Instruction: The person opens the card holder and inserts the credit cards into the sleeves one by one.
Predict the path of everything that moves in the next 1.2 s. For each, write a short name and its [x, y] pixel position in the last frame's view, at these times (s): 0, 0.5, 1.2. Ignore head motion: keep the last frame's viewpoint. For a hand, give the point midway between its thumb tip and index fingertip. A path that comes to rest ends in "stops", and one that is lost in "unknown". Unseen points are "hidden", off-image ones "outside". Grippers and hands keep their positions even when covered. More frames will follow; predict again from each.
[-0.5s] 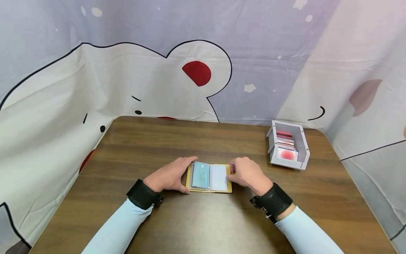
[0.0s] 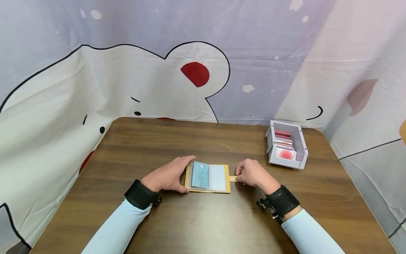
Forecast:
yellow card holder: [208, 179] [220, 177] [223, 179]
left hand: [194, 175] [227, 171] [228, 176]
right hand: [239, 180] [238, 180] [224, 176]

